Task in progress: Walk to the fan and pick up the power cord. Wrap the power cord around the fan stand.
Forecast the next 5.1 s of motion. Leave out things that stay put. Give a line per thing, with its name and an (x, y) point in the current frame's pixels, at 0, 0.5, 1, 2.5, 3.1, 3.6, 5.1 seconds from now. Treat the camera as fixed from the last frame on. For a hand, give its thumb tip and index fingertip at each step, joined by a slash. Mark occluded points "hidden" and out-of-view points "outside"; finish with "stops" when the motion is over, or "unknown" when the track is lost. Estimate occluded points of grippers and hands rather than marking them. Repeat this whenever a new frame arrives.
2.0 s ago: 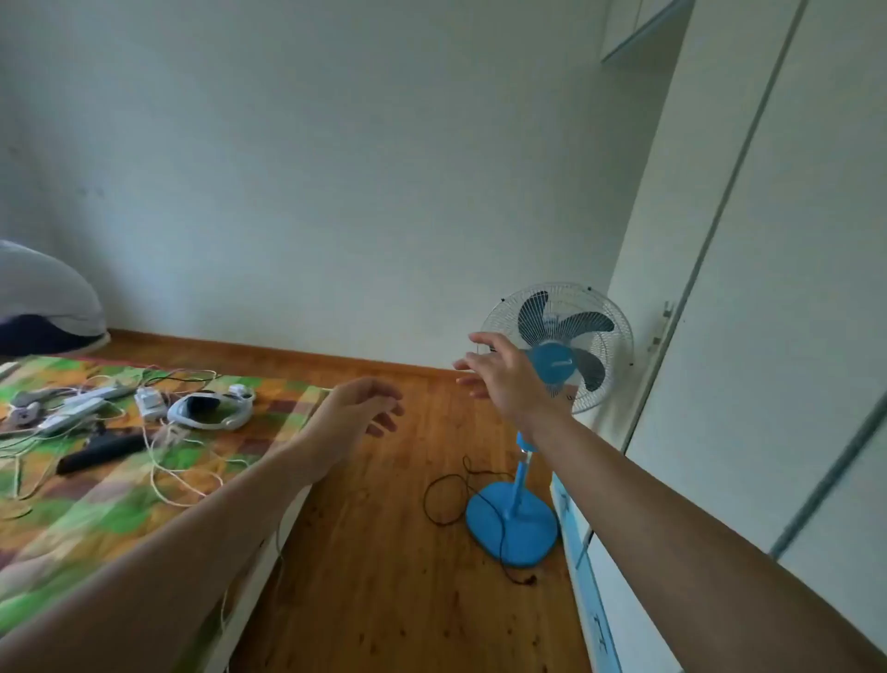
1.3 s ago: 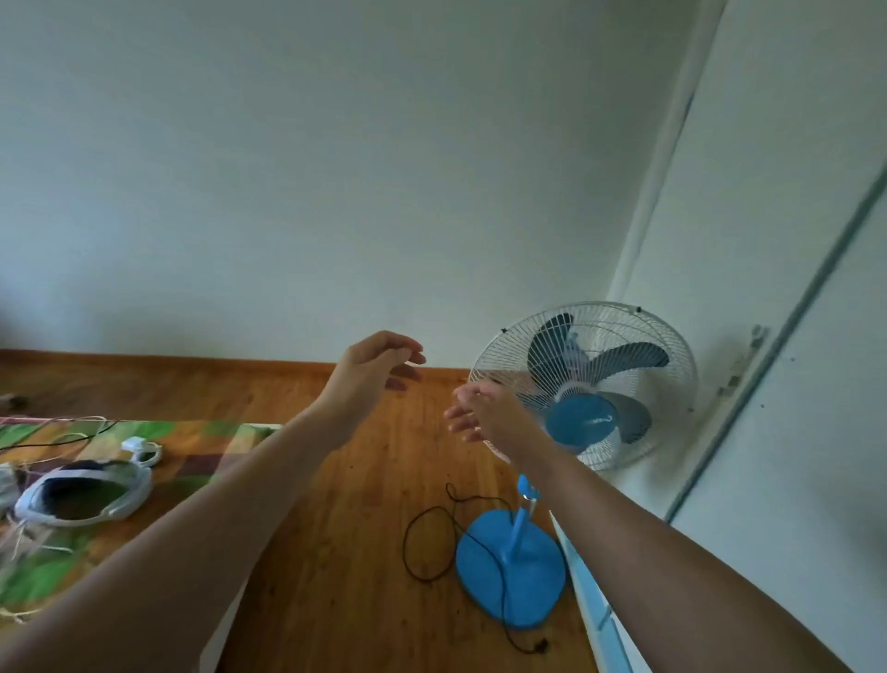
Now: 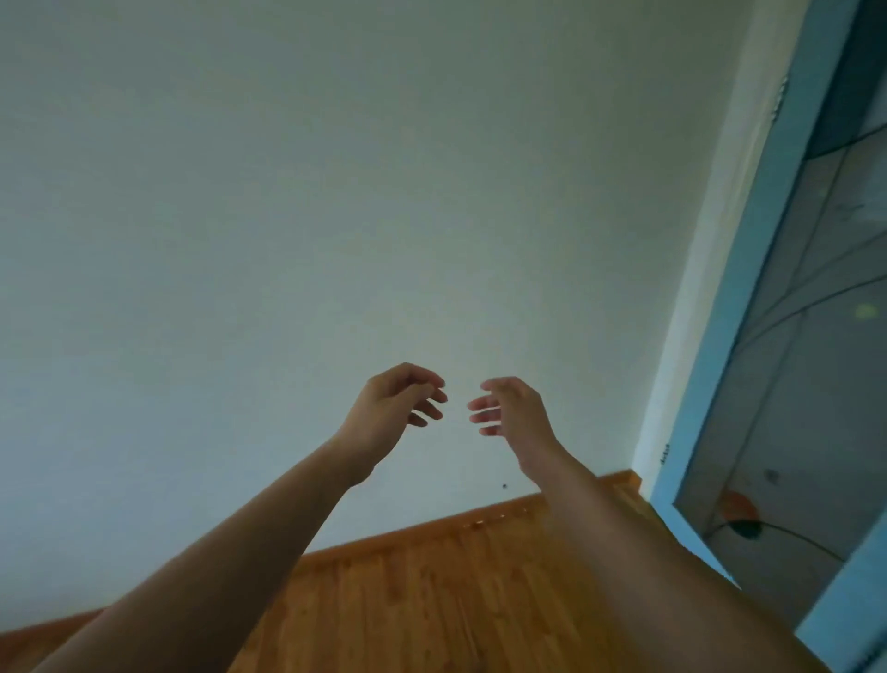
left hand: (419, 389)/(440, 389) (652, 375)/(665, 381) outside outside outside outside outside
right hand: (490, 386)/(480, 392) (709, 332)/(689, 335) outside outside outside outside outside

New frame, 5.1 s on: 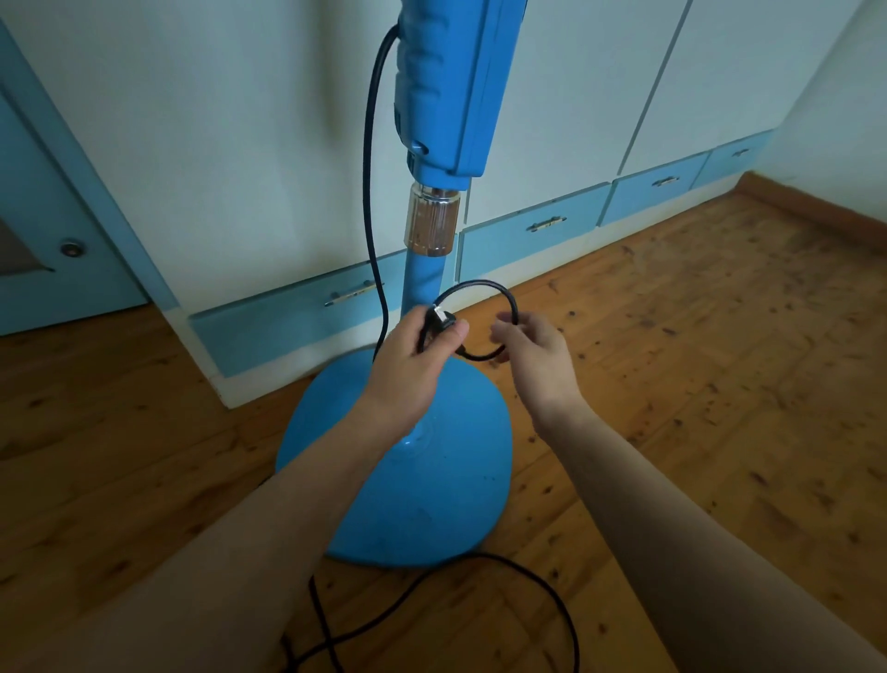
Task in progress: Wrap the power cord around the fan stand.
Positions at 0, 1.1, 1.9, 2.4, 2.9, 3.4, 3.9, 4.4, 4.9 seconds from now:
black power cord: (446, 316) (444, 330) (461, 305) (478, 405) (473, 293) (492, 305) (489, 343) (476, 344) (497, 362)
left hand: (461, 322)/(452, 340) (434, 345)/(409, 353) (447, 291)/(438, 341) (482, 302)/(459, 356) (446, 280)/(436, 330) (491, 315)/(484, 338) (454, 356)/(480, 354) (431, 327)/(461, 334) (484, 338)/(504, 338)
right hand: (500, 320)/(493, 318) (482, 320)/(474, 347) (511, 300)/(499, 348) (517, 279)/(506, 342) (525, 286)/(498, 337) (543, 296)/(552, 319) (546, 277)/(539, 313) (550, 252)/(529, 263) (563, 270)/(547, 331)

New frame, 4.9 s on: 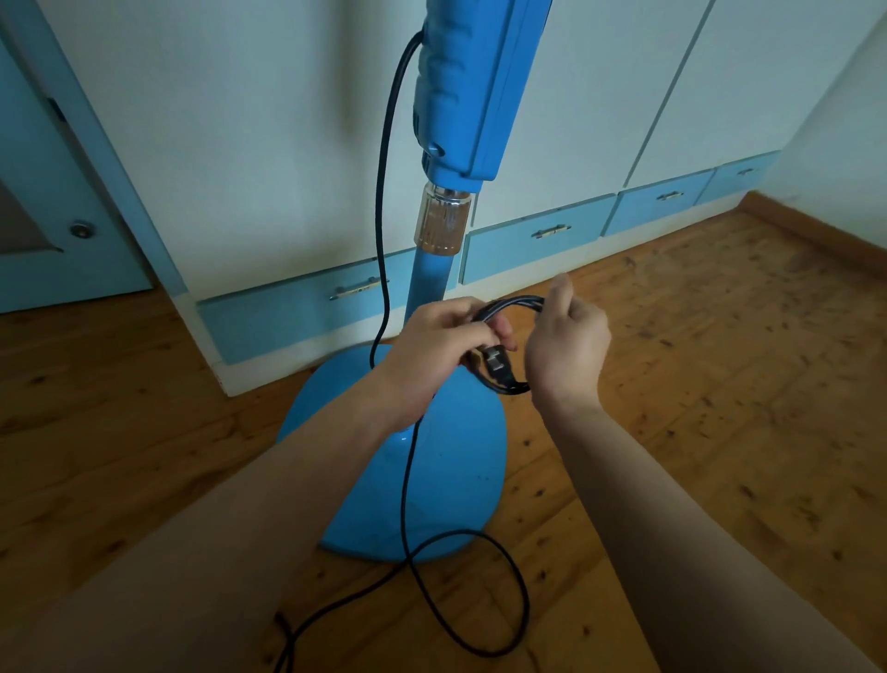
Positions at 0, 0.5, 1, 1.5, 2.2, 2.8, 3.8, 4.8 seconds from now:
black power cord: (499, 361) (480, 308) (484, 330) (475, 310) (501, 314) (485, 394) (523, 324) (464, 325)
left hand: (488, 337)/(507, 338) (501, 328)/(475, 349) (501, 362)/(500, 333) (467, 324)/(457, 320) (490, 340)/(484, 354) (487, 328)/(488, 328) (505, 324)/(513, 321) (433, 286)/(440, 296)
right hand: (568, 276)/(549, 334) (553, 291)/(513, 336) (504, 276)/(505, 330) (524, 270)/(501, 328) (565, 272)/(550, 338) (528, 278)/(509, 339) (578, 279)/(557, 320) (522, 279)/(497, 325)

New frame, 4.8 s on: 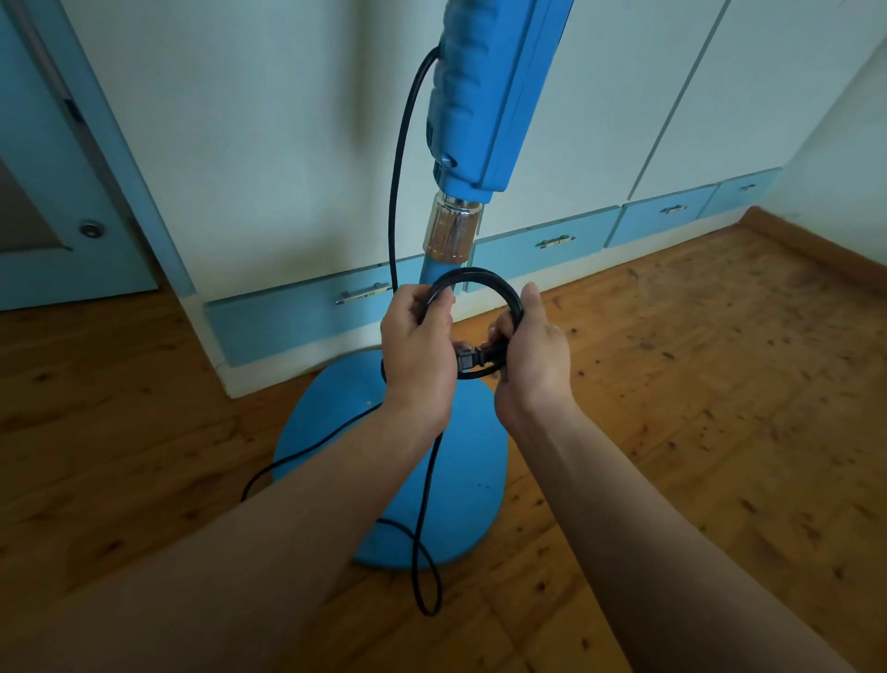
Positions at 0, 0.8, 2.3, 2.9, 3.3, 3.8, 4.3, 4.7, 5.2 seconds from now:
black power cord: (471, 333) (535, 317) (503, 342) (497, 328) (504, 330) (475, 325) (477, 325) (472, 361) (496, 331)
left hand: (441, 294)/(448, 303) (548, 339)/(532, 352) (495, 280)/(490, 341) (481, 281)/(464, 345) (506, 284)/(498, 346) (463, 305)/(450, 323) (466, 324)/(462, 339) (447, 322)/(444, 323) (471, 322)/(486, 337)
right hand: (528, 288)/(504, 333) (597, 307)/(556, 333) (538, 257)/(498, 311) (553, 270)/(522, 319) (540, 286)/(523, 337) (485, 317)/(479, 322) (517, 334)/(501, 366) (469, 346)/(487, 345) (526, 303)/(524, 348)

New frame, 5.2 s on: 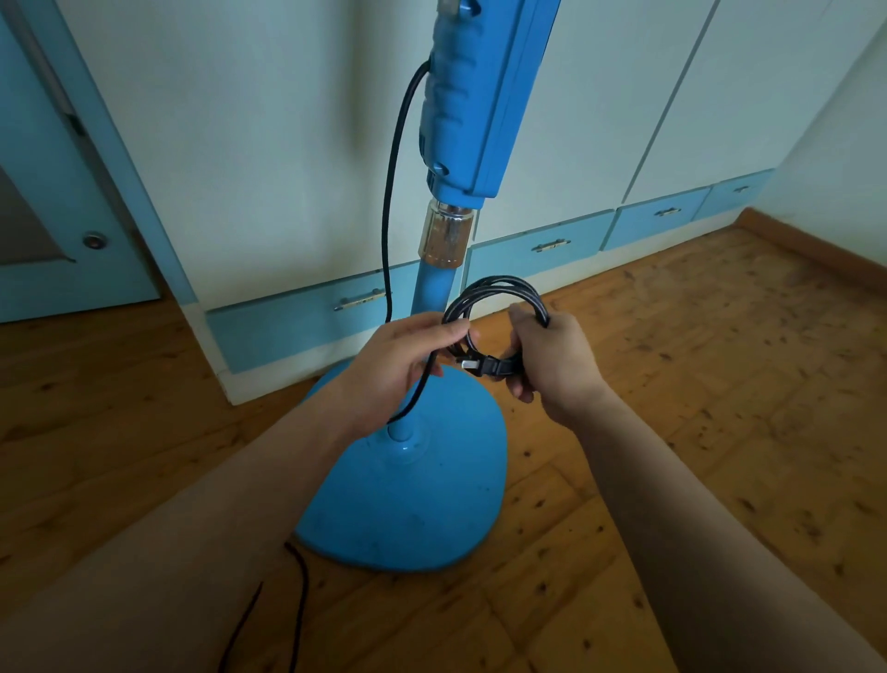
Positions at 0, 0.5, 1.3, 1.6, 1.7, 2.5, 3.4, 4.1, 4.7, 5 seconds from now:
black power cord: (491, 333) (473, 314) (468, 355) (465, 378) (464, 386) (457, 397) (466, 389) (469, 391) (495, 339) (473, 352)
left hand: (465, 324)/(481, 339) (477, 315)/(462, 324) (463, 335)/(461, 351) (459, 350)/(448, 357) (464, 356)/(452, 363) (441, 358)/(444, 365) (452, 340)/(443, 346) (463, 356)/(458, 357) (485, 347)/(477, 352) (450, 323)/(451, 331)
right hand: (520, 305)/(518, 349) (490, 324)/(484, 349) (492, 336)/(486, 378) (469, 364)/(479, 322) (473, 366)/(475, 345) (461, 370)/(471, 328) (480, 347)/(493, 375) (482, 357)/(496, 369) (528, 342)/(513, 363) (470, 338)/(489, 339)

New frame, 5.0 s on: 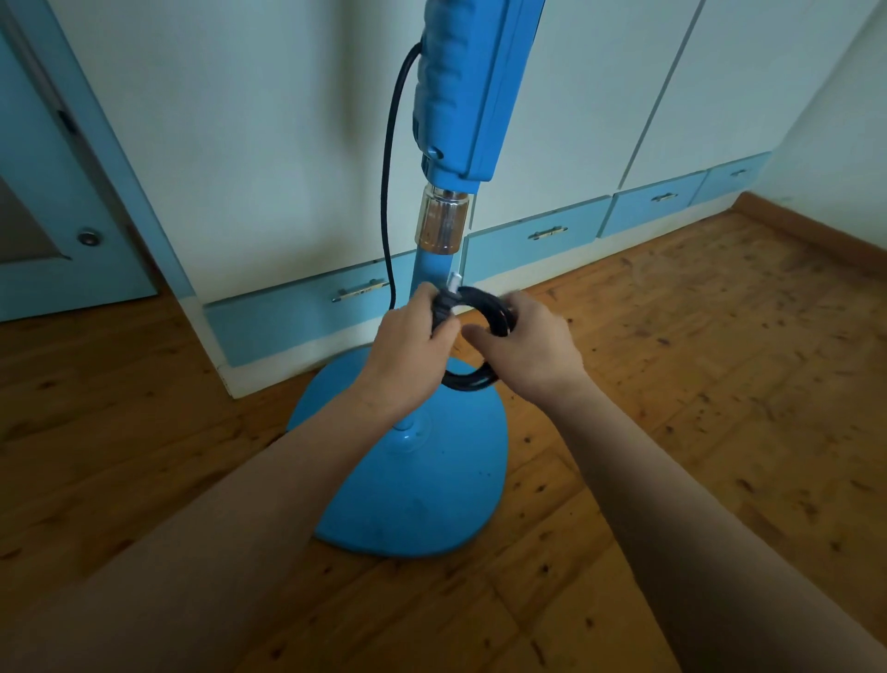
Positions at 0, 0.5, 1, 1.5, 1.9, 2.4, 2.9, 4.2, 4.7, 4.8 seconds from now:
black power cord: (471, 337) (476, 337) (466, 379) (473, 334) (471, 367) (465, 332) (478, 354) (465, 336) (460, 384) (465, 377)
left hand: (448, 309)/(449, 317) (474, 329)/(472, 343) (462, 341)/(452, 352) (455, 312)/(452, 327) (461, 328)/(452, 332) (451, 305)/(446, 316) (475, 346)/(477, 342) (445, 327)/(457, 333) (449, 352)/(462, 340) (456, 344)/(460, 313)
right hand: (468, 324)/(487, 325) (510, 310)/(505, 349) (480, 347)/(483, 348) (503, 320)/(498, 344) (480, 332)/(494, 352) (492, 319)/(491, 354) (508, 324)/(515, 344) (500, 328)/(488, 346) (475, 352)/(483, 358) (483, 345)/(493, 365)

